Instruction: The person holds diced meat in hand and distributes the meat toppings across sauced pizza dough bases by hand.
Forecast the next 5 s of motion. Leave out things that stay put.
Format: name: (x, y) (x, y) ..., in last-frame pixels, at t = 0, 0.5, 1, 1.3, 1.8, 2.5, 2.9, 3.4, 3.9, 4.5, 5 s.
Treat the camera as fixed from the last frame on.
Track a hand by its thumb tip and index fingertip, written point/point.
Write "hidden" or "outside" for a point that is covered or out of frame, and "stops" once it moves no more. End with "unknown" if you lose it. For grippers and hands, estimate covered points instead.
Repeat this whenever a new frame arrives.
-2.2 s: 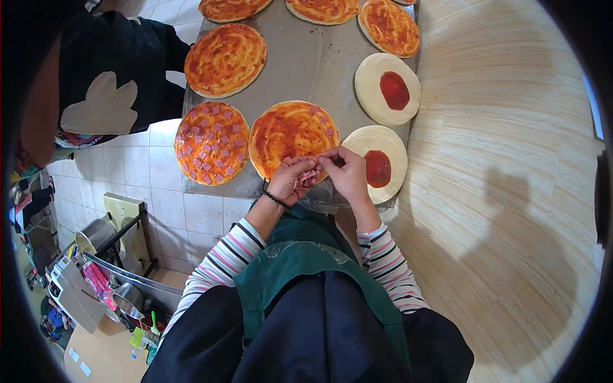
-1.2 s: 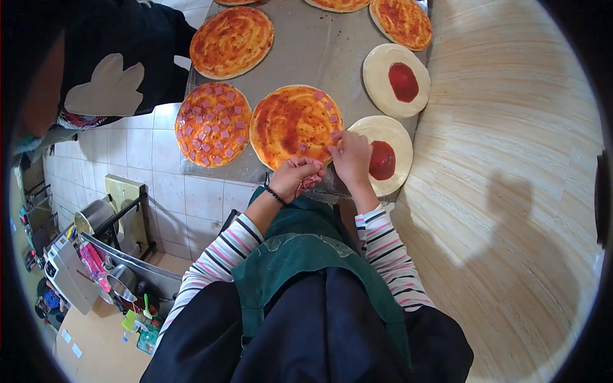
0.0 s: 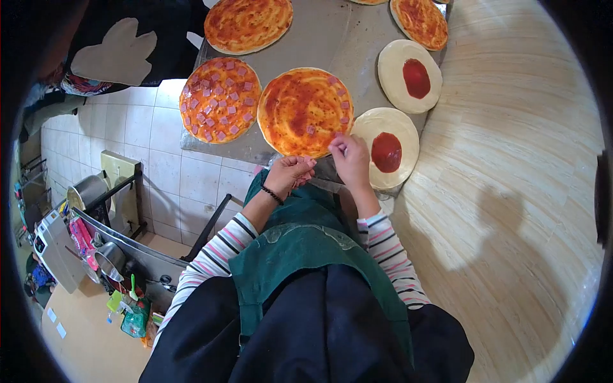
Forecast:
handful of pink diced meat: (303, 177) (300, 181) (301, 183) (298, 184) (283, 182) (275, 158) (273, 160) (275, 177) (264, 177) (257, 173) (255, 170)
left hand: (312, 163)/(313, 168) (307, 163)/(311, 168) (307, 168)/(311, 170) (306, 168)/(308, 171) (287, 163)/(294, 167) (268, 142)/(278, 138) (265, 144)/(275, 142) (273, 157)/(283, 158) (261, 158)/(271, 159) (252, 159)/(265, 155) (252, 160)/(262, 150)
right hand: (333, 147)/(335, 142) (328, 149)/(332, 147) (335, 146)/(342, 147) (315, 160)/(317, 157) (305, 154)/(308, 151) (280, 178)/(278, 164) (282, 179)/(279, 173) (294, 157)/(295, 156) (295, 145)/(299, 143) (293, 141)/(296, 140) (281, 137)/(286, 131)

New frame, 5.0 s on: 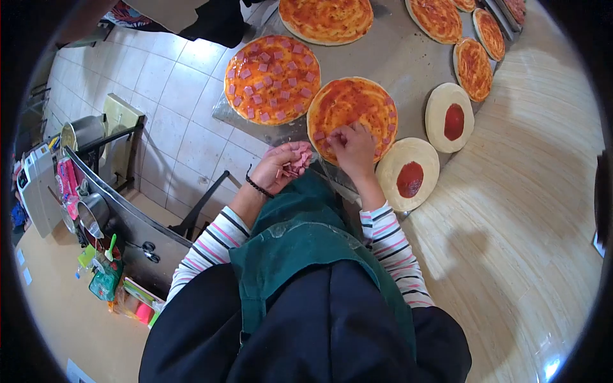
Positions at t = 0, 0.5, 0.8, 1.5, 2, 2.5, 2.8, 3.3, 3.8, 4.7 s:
handful of pink diced meat: (297, 164) (302, 166) (311, 165) (295, 168) (288, 166) (289, 165) (288, 164) (301, 153) (308, 141) (322, 123)
left hand: (298, 154)/(309, 146) (308, 150)/(318, 145) (318, 148)/(328, 148) (303, 152)/(308, 151) (295, 149)/(300, 146) (296, 147)/(301, 144) (294, 148)/(299, 145) (305, 135)/(312, 129) (312, 123)/(316, 119) (329, 106)/(332, 100)
right hand: (331, 139)/(336, 135) (351, 134)/(354, 129) (332, 146)/(329, 139) (326, 133)/(329, 130) (324, 130)/(321, 125) (325, 110)/(327, 108) (326, 109)/(330, 105) (319, 135)/(319, 130) (340, 89)/(344, 89) (342, 101)/(342, 100)

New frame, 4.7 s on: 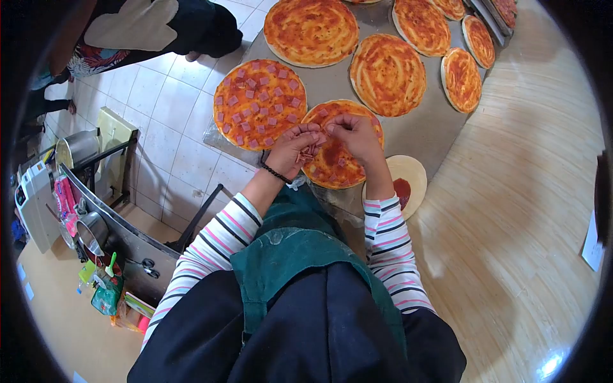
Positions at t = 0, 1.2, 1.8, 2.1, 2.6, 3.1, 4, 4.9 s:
handful of pink diced meat: (307, 151) (317, 155) (313, 145) (316, 145) (320, 153) (311, 149) (330, 157) (352, 150)
left hand: (314, 134)/(317, 127) (325, 140)/(328, 135) (320, 129)/(323, 124) (326, 129)/(328, 126) (328, 139)/(330, 134) (319, 135)/(321, 131) (340, 140)/(346, 144) (365, 135)/(369, 135)
right hand: (327, 128)/(327, 127) (339, 146)/(341, 142) (349, 109)/(352, 106) (341, 130)/(342, 127) (374, 115)/(377, 117) (386, 115)/(387, 115) (385, 130)/(386, 129) (373, 143)/(374, 138)

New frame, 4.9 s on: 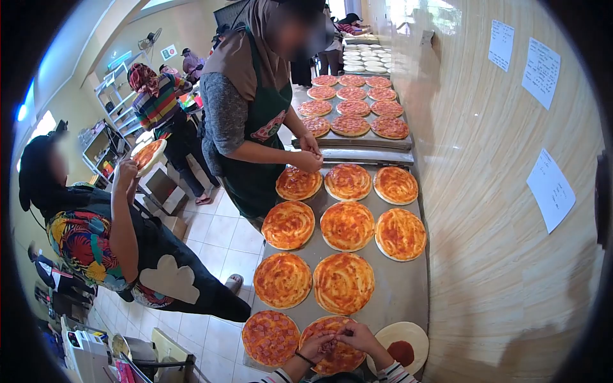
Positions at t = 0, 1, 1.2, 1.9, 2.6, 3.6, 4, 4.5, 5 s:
handful of pink diced meat: (328, 347) (330, 338) (331, 338) (316, 355) (304, 372) (299, 369) (308, 368) (315, 369) (319, 371)
left hand: (331, 335)/(335, 333) (331, 328)/(338, 329) (331, 328)/(338, 329) (314, 344)/(319, 344) (301, 363)/(307, 362) (298, 360)/(304, 354) (308, 360)/(314, 353) (317, 359)/(321, 354) (321, 360)/(326, 358)
right hand: (338, 337)/(339, 333) (349, 329)/(347, 327) (349, 330)/(348, 327) (347, 344)/(345, 339) (352, 358)/(353, 355) (337, 332)/(341, 328) (319, 362)/(320, 357) (351, 335)/(356, 332) (346, 349)/(347, 347)

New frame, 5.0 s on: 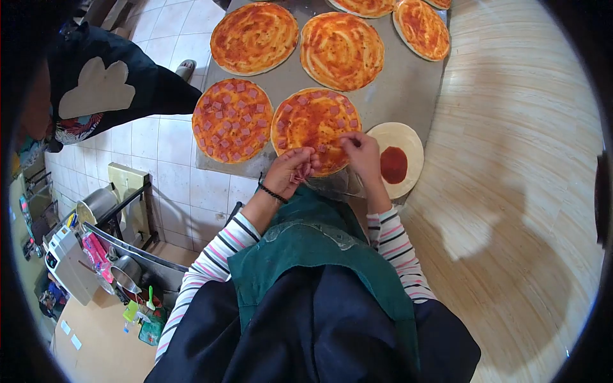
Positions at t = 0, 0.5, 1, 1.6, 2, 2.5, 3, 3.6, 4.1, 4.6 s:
handful of pink diced meat: (302, 171) (295, 174) (297, 190) (295, 192) (284, 189) (278, 186) (283, 182) (278, 180) (280, 172) (280, 172)
left hand: (306, 153)/(312, 151) (299, 157)/(306, 149) (305, 174)/(309, 167) (301, 177)/(306, 173) (288, 173)/(291, 168) (282, 171)/(284, 164) (284, 167)/(288, 162) (274, 163)/(290, 162) (279, 162)/(289, 153) (281, 153)/(289, 152)
right hand: (339, 142)/(340, 139) (315, 167)/(316, 161) (318, 179)/(316, 174) (334, 160)/(337, 157) (326, 152)/(330, 146) (313, 154)/(315, 150) (304, 162)/(303, 158) (289, 162)/(288, 155) (301, 121)/(306, 117) (291, 155)/(289, 149)

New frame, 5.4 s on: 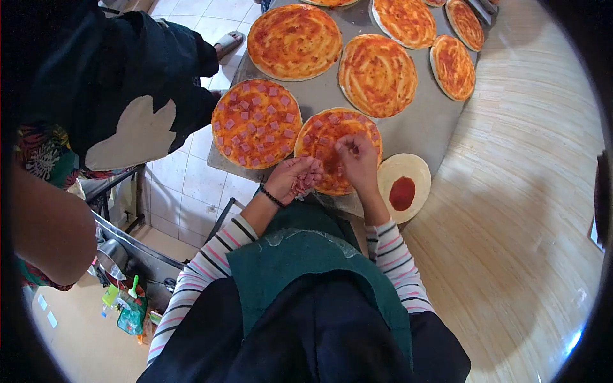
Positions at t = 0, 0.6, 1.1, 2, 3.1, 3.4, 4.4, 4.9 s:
handful of pink diced meat: (306, 182) (315, 178) (313, 187) (319, 195) (306, 195) (310, 202) (318, 190) (344, 121)
left hand: (308, 160)/(318, 164) (321, 160)/(327, 159) (320, 172)/(329, 166) (327, 181)/(333, 175) (314, 175)/(319, 177) (318, 183)/(323, 186) (326, 169)/(330, 173) (344, 101)/(356, 105)
right hand: (337, 149)/(340, 145) (343, 149)/(344, 148) (331, 174)/(332, 167) (339, 185)/(340, 180) (345, 161)/(349, 156) (327, 190)/(328, 184) (341, 170)/(340, 164) (409, 92)/(408, 92)

